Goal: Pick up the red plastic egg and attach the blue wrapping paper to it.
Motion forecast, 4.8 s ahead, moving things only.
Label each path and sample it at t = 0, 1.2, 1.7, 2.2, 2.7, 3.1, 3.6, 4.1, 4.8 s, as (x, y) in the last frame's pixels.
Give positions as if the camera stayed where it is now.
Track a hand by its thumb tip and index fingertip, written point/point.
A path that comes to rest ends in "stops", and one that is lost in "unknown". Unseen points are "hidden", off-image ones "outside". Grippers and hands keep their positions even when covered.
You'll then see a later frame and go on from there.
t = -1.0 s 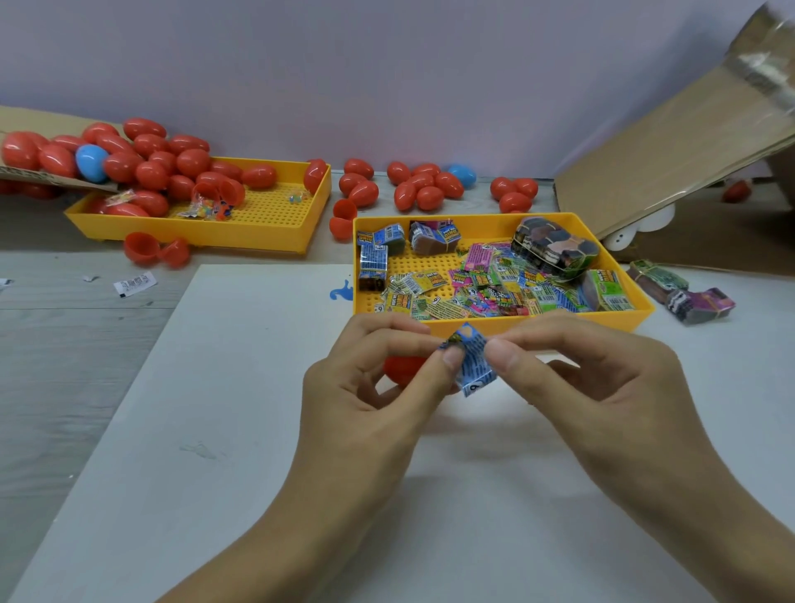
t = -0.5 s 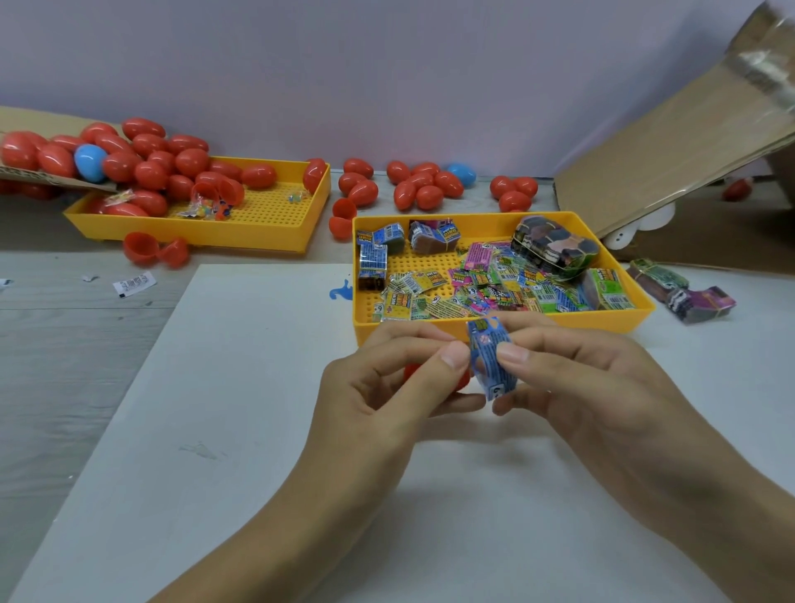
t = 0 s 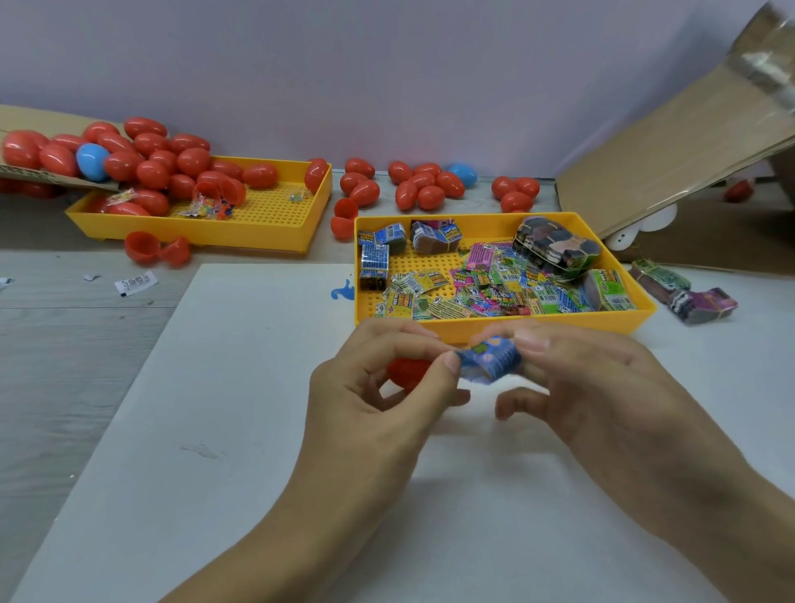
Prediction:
red plastic egg: (412, 370) (448, 364) (443, 364) (443, 364) (455, 362) (458, 358) (473, 372) (471, 371) (468, 369)
blue printed wrapper sleeve: (488, 359) (490, 366) (484, 367) (486, 366) (486, 367) (500, 363) (519, 373) (515, 377) (507, 379)
left hand: (455, 362)/(467, 372) (473, 385)/(482, 332) (481, 381)/(478, 338) (477, 369)/(480, 314) (478, 378)/(476, 291) (489, 385)/(470, 320) (498, 397)/(486, 349) (477, 385)/(490, 342) (483, 390)/(486, 346)
right hand: (496, 361)/(479, 365) (511, 378)/(489, 372) (506, 379)/(483, 373) (509, 376)/(514, 356) (500, 371)/(482, 338) (520, 362)/(505, 346) (527, 363)/(506, 346) (543, 367)/(501, 347) (512, 365)/(496, 357)

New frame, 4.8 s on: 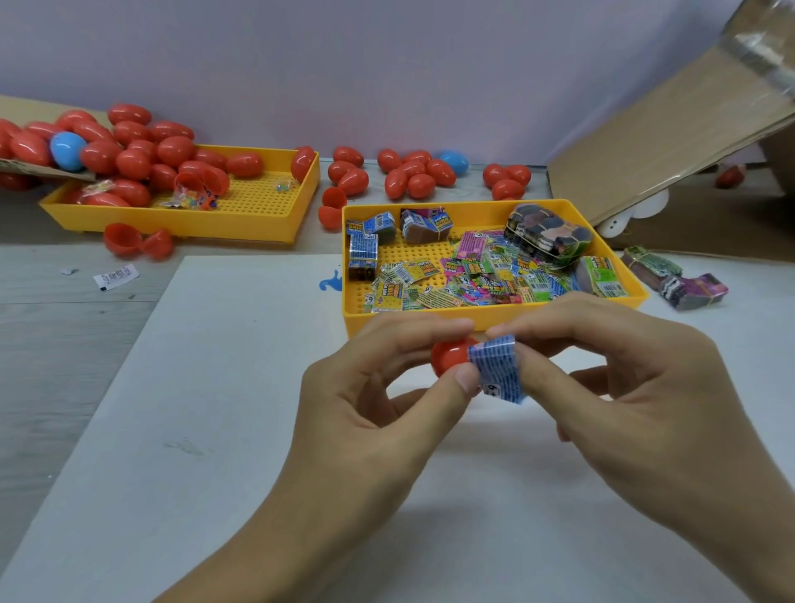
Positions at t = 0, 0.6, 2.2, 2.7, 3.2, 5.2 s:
red plastic egg: (457, 358) (461, 362) (483, 367) (489, 354) (491, 364) outside
blue printed wrapper sleeve: (497, 368) (508, 373) (520, 383) (518, 367) (514, 373) outside
left hand: (472, 379)/(476, 334) (479, 382)/(492, 332) unknown
right hand: (502, 354)/(486, 345) (398, 348)/(343, 337) (518, 364)/(465, 328) (503, 336)/(463, 349) (515, 338)/(464, 348) outside

